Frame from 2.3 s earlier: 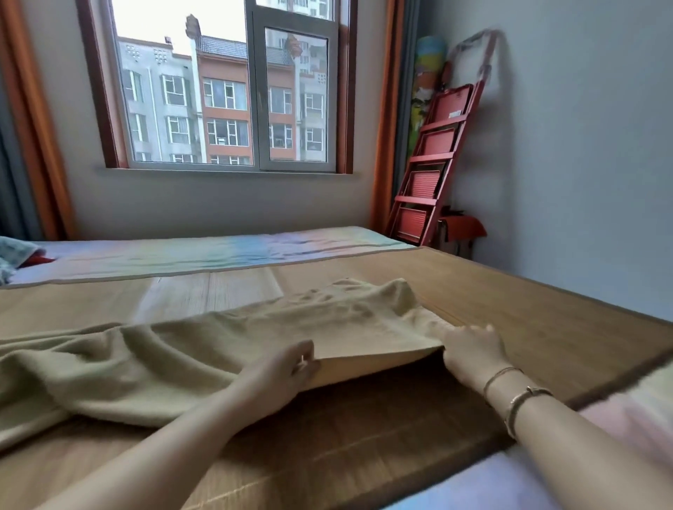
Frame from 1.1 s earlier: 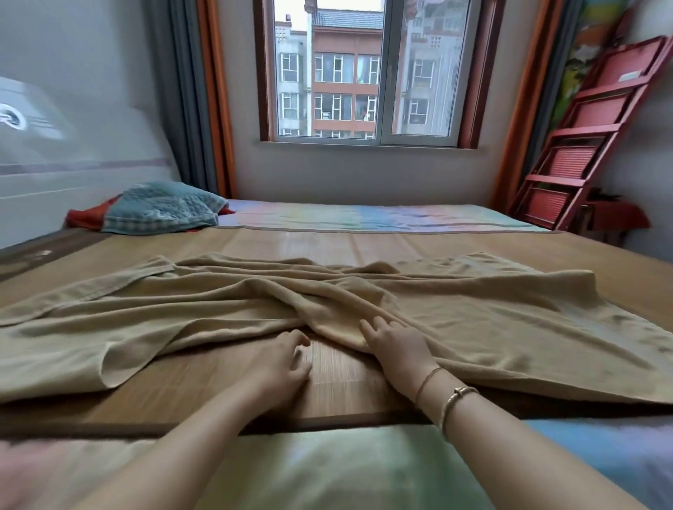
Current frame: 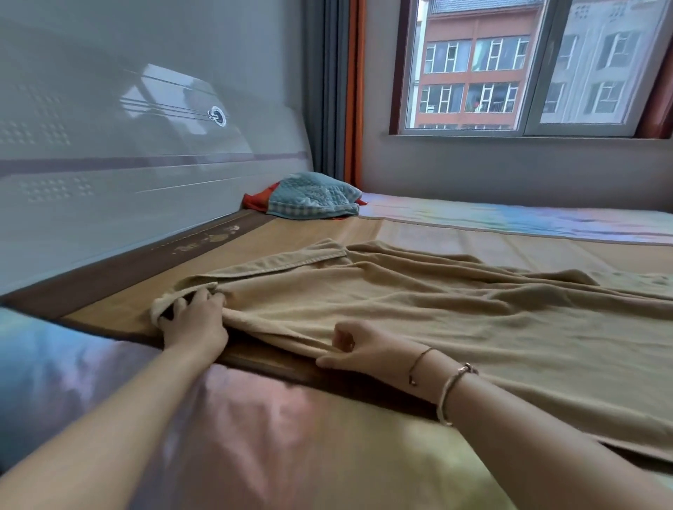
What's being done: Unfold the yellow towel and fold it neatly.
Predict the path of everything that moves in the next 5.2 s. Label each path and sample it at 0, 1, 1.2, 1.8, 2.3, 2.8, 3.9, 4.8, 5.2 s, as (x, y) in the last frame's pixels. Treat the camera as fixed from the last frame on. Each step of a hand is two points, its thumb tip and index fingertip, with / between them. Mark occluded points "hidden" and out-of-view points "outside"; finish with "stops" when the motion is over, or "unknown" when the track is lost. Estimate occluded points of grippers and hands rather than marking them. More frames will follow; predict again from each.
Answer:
yellow towel: (473, 321) (347, 294) (346, 301) (329, 289) (250, 299) (303, 317) (380, 319) (352, 269) (335, 252)
left hand: (207, 324)/(223, 306) (143, 279)/(133, 283) (92, 306)/(63, 303) (172, 307)/(162, 305) (104, 265)/(102, 266) (207, 277)/(204, 270) (331, 260)/(317, 238) (308, 202)/(311, 202) (293, 207)/(292, 189)
right hand: (315, 356)/(339, 351) (200, 286)/(194, 316) (218, 281)/(215, 292) (241, 278)/(235, 260) (216, 234)/(222, 212) (276, 272)/(270, 275) (382, 258)/(380, 265) (360, 248)/(368, 255) (361, 220)/(362, 219)

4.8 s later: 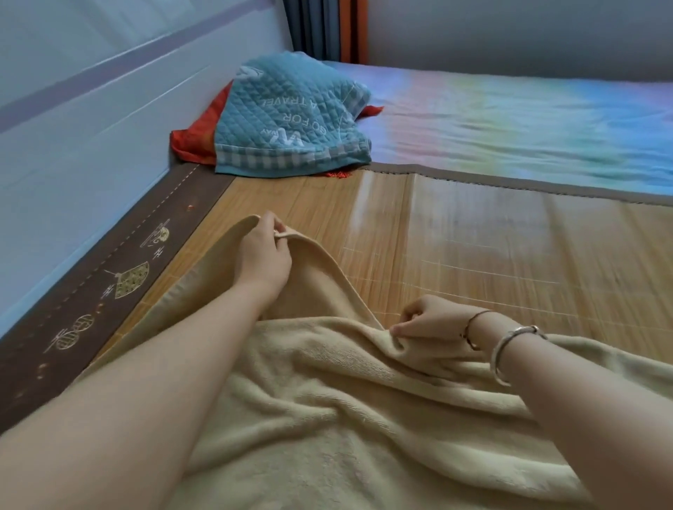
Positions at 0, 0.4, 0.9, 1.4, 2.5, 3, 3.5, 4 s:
yellow towel: (379, 421) (342, 339) (375, 353) (508, 403) (610, 432) (655, 392) outside outside
left hand: (279, 231)/(284, 231) (251, 224)/(244, 174) (332, 269)/(301, 239) (475, 266)/(476, 266) (570, 318)/(549, 316) (615, 297)/(614, 258) outside outside
right hand: (388, 330)/(403, 337) (387, 241)/(387, 235) (426, 239)/(423, 239) (608, 329)/(603, 330) outside outside outside outside

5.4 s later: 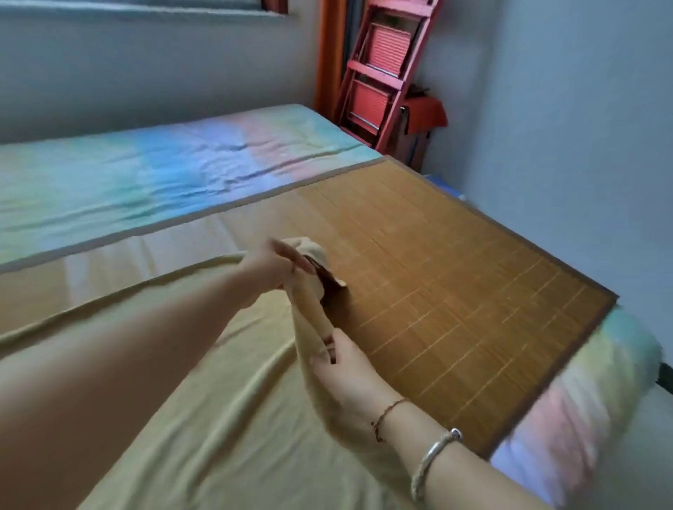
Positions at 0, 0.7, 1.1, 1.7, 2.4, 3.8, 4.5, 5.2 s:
yellow towel: (242, 410) outside outside outside outside outside (204, 483) (192, 491)

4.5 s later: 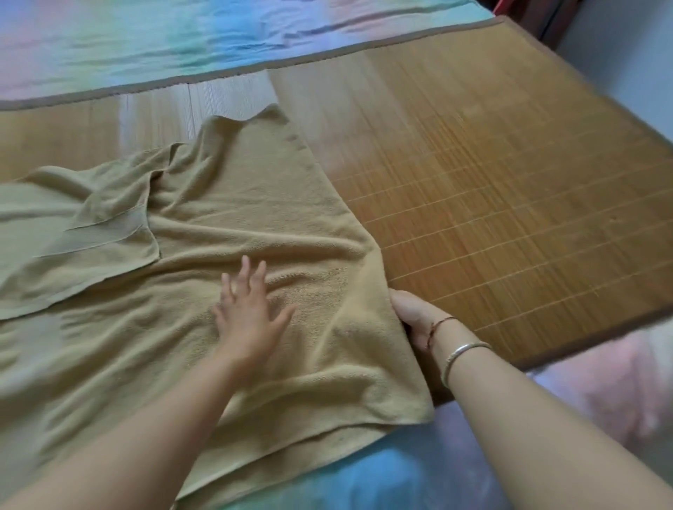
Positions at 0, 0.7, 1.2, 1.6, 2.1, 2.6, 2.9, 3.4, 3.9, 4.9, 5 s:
yellow towel: (179, 305) (167, 308) (188, 304) (182, 314) (182, 326) (136, 330) (134, 319) (58, 354) (72, 333) (98, 284) (91, 274)
left hand: (292, 301)/(259, 257) (238, 302)/(194, 287) (289, 383)/(250, 317) (282, 454)/(283, 364) outside/(164, 509) outside outside outside outside outside outside
right hand: (362, 284)/(356, 306) (406, 258)/(408, 283) (405, 293)/(414, 324) (412, 329)/(430, 306) (282, 471)/(267, 442) (113, 470)/(126, 465) outside outside outside (45, 241)/(34, 237) (7, 224)/outside

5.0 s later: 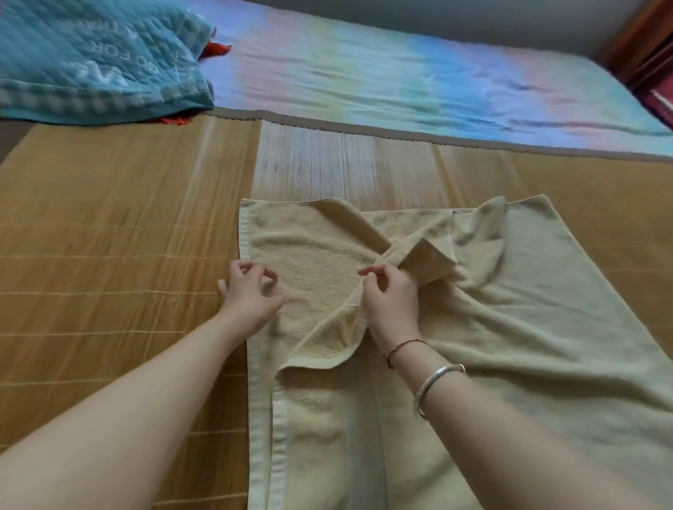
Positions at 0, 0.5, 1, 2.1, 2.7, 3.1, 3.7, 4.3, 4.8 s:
yellow towel: (463, 363) (368, 307) (391, 298) (401, 300) (410, 295) (430, 295) (449, 288) (459, 282) (483, 284)
left hand: (280, 294)/(277, 276) (245, 232)/(251, 231) (254, 236)/(245, 212) (330, 226)/(309, 200) (400, 219)/(392, 210) (431, 220)/(416, 201) (432, 217)/(424, 198) (434, 222)/(423, 199) (489, 254)/(457, 230)
right hand: (369, 274)/(355, 274) (253, 229)/(236, 231) (343, 209)/(334, 195) (433, 197)/(431, 194) (494, 217)/(481, 210) (506, 215)/(498, 202) (564, 239)/(565, 253) (571, 212)/(573, 233) (588, 257)/(608, 283)

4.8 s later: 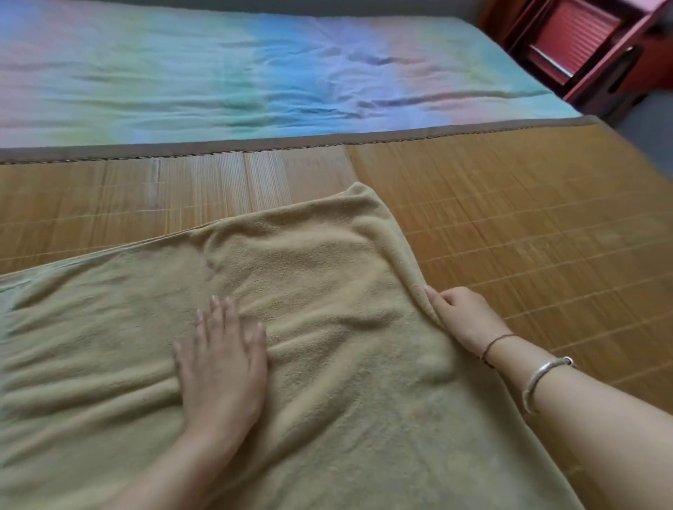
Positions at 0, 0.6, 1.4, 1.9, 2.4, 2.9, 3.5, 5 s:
yellow towel: (263, 368) (306, 440) (417, 492) outside outside outside outside hidden
left hand: (257, 324)/(221, 291) (343, 405)/(316, 340) (556, 421)/(523, 365) (510, 400)/(490, 408) outside outside unknown
right hand: (424, 283)/(448, 318) (513, 372)/(527, 423) (602, 506)/outside outside outside outside outside unknown

